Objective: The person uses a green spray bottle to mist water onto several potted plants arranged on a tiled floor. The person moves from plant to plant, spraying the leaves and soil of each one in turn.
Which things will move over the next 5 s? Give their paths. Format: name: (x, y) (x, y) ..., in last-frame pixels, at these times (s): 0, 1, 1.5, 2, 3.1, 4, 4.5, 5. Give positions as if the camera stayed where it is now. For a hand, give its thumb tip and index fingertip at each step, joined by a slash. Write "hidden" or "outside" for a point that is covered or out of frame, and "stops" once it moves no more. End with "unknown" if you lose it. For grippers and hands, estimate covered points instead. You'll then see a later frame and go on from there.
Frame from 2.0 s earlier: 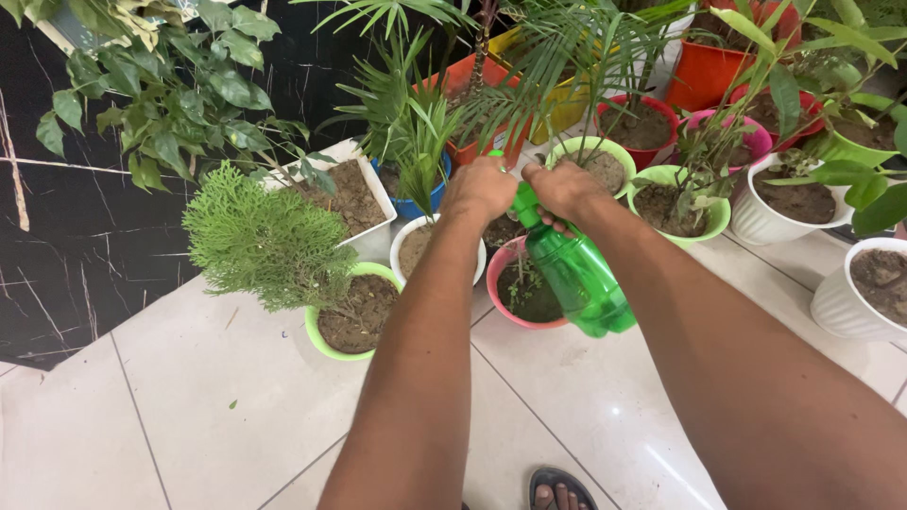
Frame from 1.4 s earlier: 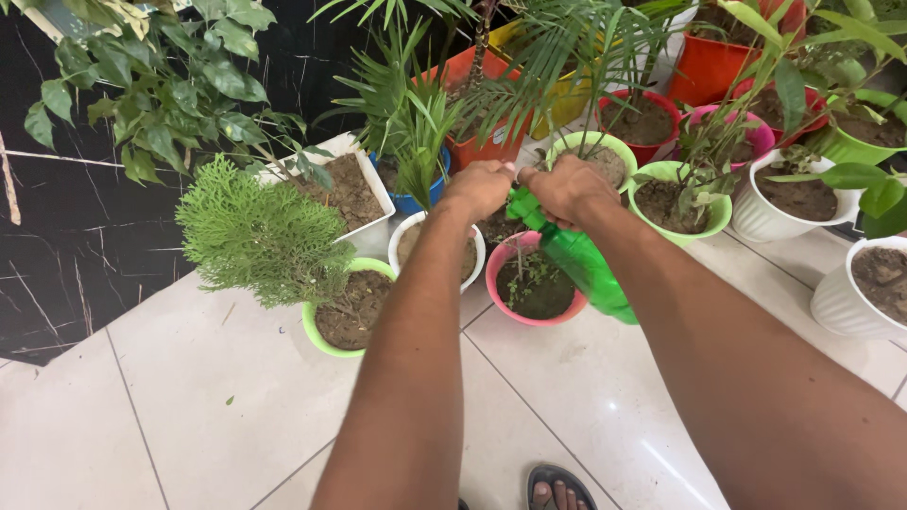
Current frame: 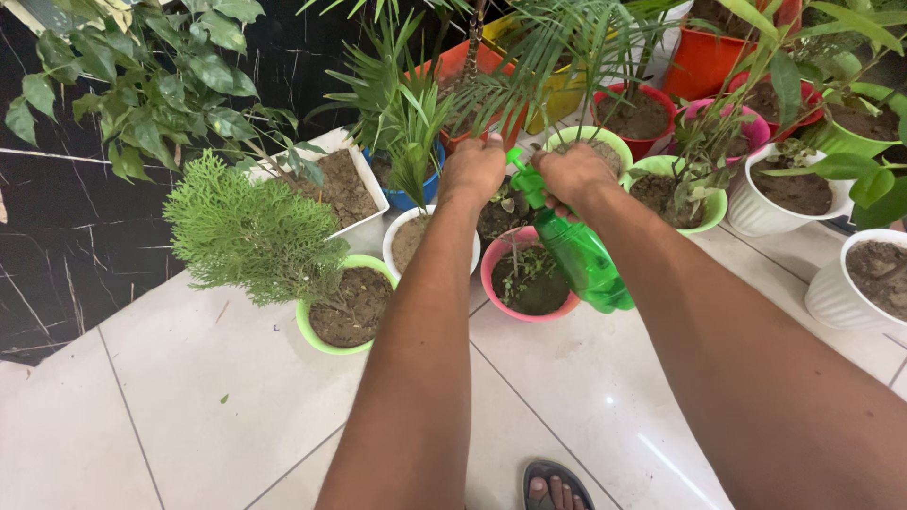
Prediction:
green pump spray bottle: (577, 255) (570, 268) (568, 260) (566, 255) (558, 252) (583, 230) (615, 239) (626, 243)
left hand: (493, 133)/(482, 147) (527, 140)/(527, 158) (539, 130)/(535, 155) (541, 123)/(541, 145) (544, 105)/(552, 140) (583, 110)/(587, 141) (630, 113)/(631, 153) (647, 123)/(649, 164)
right hand: (535, 157)/(548, 189) (536, 162)/(534, 189) (543, 152)/(537, 178) (551, 136)/(535, 167) (577, 126)/(557, 152) (604, 112)/(596, 137) (661, 118)/(647, 139) (668, 130)/(656, 155)

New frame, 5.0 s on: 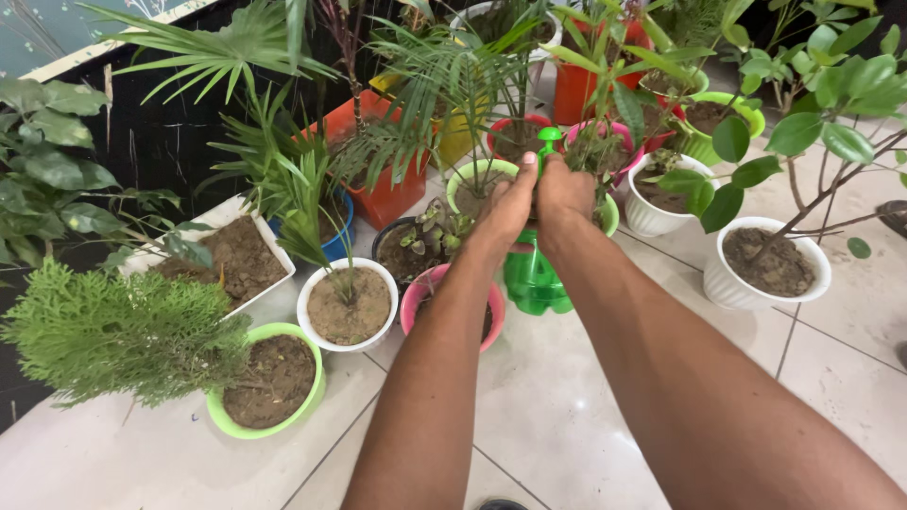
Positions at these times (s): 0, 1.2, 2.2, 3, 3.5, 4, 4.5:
green pump spray bottle: (536, 266) (500, 264) (342, 293) (337, 301) (340, 305) stops
left hand: (529, 156)/(543, 189) (476, 142)/(480, 179) (264, 185)/(279, 217) (241, 207)/(273, 237) (242, 199)/(266, 229) (248, 208)/(272, 237) (258, 210)/(282, 245)
right hand: (551, 158)/(548, 180) (506, 145)/(507, 170) (297, 176)/(320, 196) (257, 200)/(290, 231) (261, 201)/(276, 225) (266, 209)/(277, 242) (269, 212)/(286, 250)

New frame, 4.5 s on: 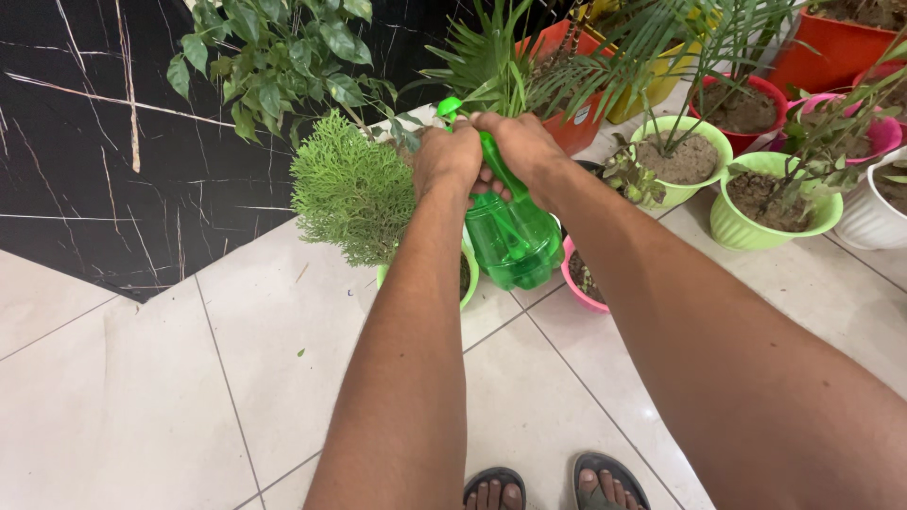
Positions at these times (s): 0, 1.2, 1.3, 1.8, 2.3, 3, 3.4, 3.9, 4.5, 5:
green pump spray bottle: (507, 231) (595, 267) (605, 258) (614, 254) (611, 258) (597, 266) (604, 261) (599, 241) (592, 232) (571, 229)
left hand: (464, 114)/(471, 154) (519, 170)/(522, 212) (523, 171)/(526, 211) (540, 169)/(531, 201) (531, 174)/(528, 196) (526, 160)/(529, 169) (536, 159)/(538, 167) (529, 158)/(548, 147) (527, 148)/(549, 142) (545, 128)/(549, 145)
right hand: (477, 116)/(478, 159) (526, 175)/(548, 204) (531, 183)/(551, 206) (548, 182)/(565, 204) (545, 182)/(557, 207) (540, 158)/(542, 183) (554, 151)/(553, 174) (570, 121)/(563, 151) (583, 124)/(567, 139) (577, 112)/(557, 137)

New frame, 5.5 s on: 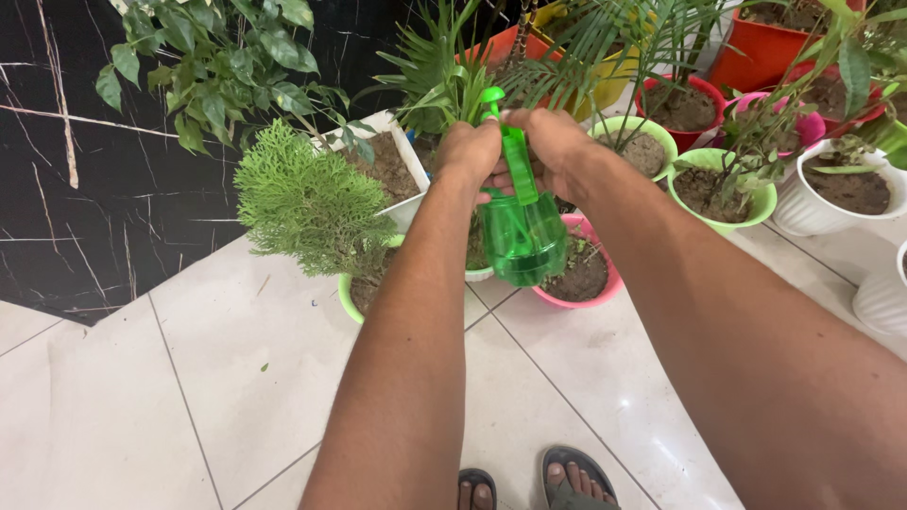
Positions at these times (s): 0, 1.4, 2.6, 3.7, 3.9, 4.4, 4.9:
green pump spray bottle: (520, 224) (513, 221) (535, 220) (537, 219) (544, 215) (553, 228) (581, 244)
left hand: (493, 116)/(490, 143) (510, 101)/(497, 135) (515, 102)/(512, 132) (514, 102)/(515, 134) (516, 102)/(515, 132) (520, 105)/(520, 138) (518, 127)/(509, 139)
right hand: (509, 115)/(497, 140) (524, 81)/(499, 131) (525, 107)/(510, 126) (523, 113)/(512, 133) (524, 104)/(512, 126) (532, 105)/(524, 139) (519, 158)/(531, 186)

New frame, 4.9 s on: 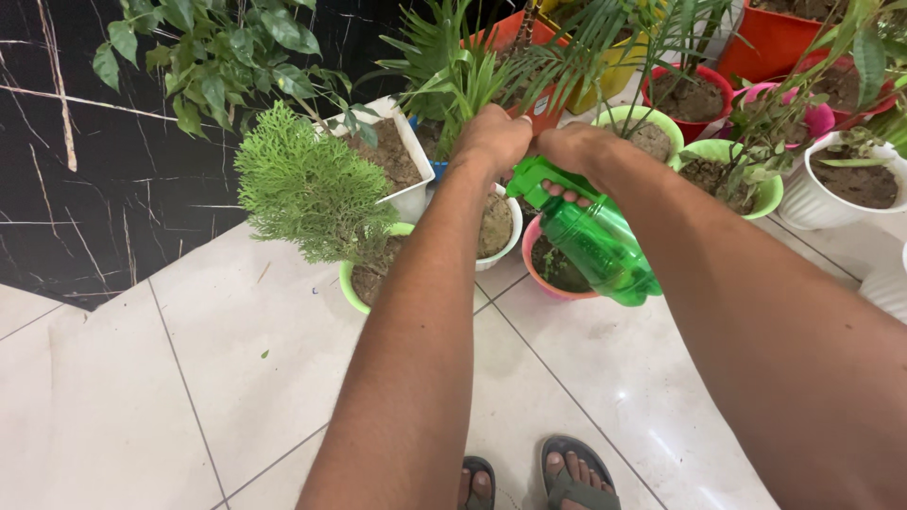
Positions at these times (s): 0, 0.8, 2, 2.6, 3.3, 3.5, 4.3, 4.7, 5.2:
green pump spray bottle: (588, 241) (559, 237) (564, 225) (546, 237) (570, 223) (564, 225) (567, 229) (565, 227) (552, 233)
left hand: (526, 121)/(516, 133) (468, 182)/(475, 168) (435, 162)/(440, 163) (456, 189)/(464, 177) (435, 170)/(438, 163) (472, 185)/(474, 182) (464, 174)/(469, 177) (466, 180)/(473, 184) (458, 190)/(459, 172)
right hand: (525, 152)/(537, 181) (485, 164)/(512, 194) (510, 171)/(525, 193) (476, 172)/(497, 200) (500, 170)/(530, 189) (496, 170)/(522, 191) (501, 170)/(520, 192) (502, 169)/(520, 190) (477, 172)/(508, 200)

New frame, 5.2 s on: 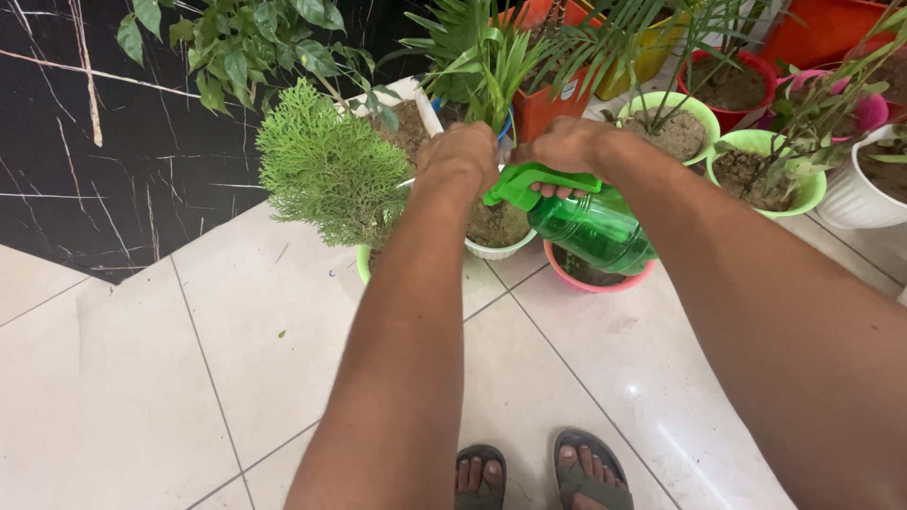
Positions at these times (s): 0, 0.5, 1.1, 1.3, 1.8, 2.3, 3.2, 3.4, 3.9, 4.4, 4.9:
green pump spray bottle: (581, 224) (618, 222) (580, 218) (591, 224) (602, 220) (600, 232) (591, 246) (585, 258) (568, 265) (489, 245) (480, 211)
left hand: (485, 177)/(486, 159) (433, 154)/(425, 132) (487, 161)/(490, 146) (470, 147)/(466, 140) (468, 166)/(486, 140) (478, 160)/(482, 164) (507, 155)/(493, 169) (520, 147)/(519, 155) (502, 135)/(502, 154) (441, 117)/(448, 156) (383, 95)/(416, 127)
right hand: (507, 159)/(537, 189) (549, 172)/(574, 191) (508, 142)/(532, 172) (521, 149)/(545, 179) (530, 153)/(552, 178) (542, 147)/(543, 166) (537, 129)/(539, 170) (533, 148)/(530, 173) (509, 149)/(514, 180) (455, 122)/(451, 162) (407, 97)/(403, 109)

